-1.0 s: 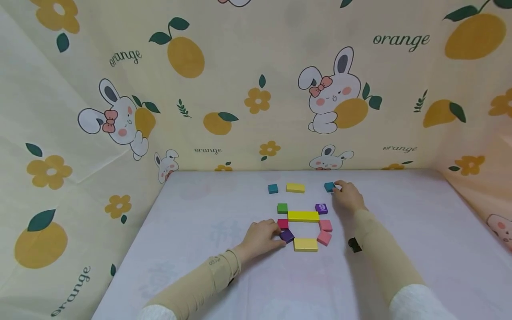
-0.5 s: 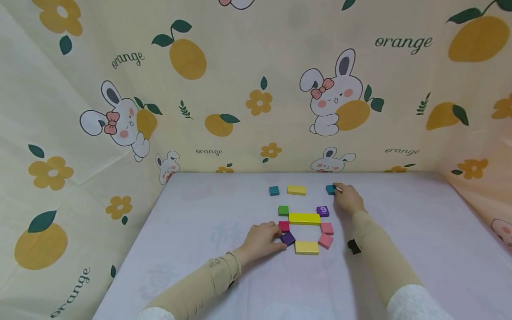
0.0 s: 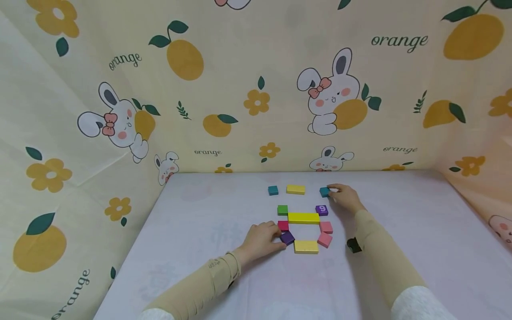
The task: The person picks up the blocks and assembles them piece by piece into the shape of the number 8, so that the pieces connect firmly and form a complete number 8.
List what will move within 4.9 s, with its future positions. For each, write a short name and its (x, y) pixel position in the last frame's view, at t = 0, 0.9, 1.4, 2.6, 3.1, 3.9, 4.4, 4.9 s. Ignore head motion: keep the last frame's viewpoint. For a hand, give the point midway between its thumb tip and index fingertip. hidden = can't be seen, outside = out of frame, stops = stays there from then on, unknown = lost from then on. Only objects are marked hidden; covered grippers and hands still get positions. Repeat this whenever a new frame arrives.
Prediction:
small teal block: (325, 191) (314, 199) stops
left hand: (288, 242) (288, 242) (288, 241) (283, 236) (281, 214) (276, 189) stops
right hand: (333, 189) (321, 196) stops

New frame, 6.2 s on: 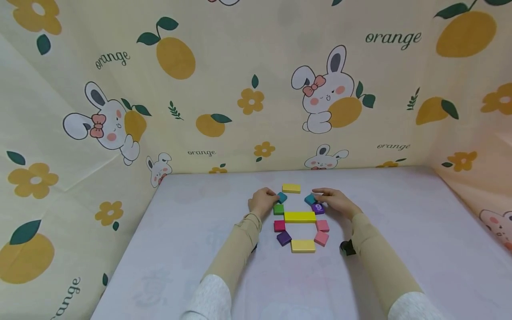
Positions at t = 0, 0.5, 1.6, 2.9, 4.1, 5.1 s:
right hand: (318, 194) (318, 194) (318, 194) (303, 188) (313, 193) (313, 196)

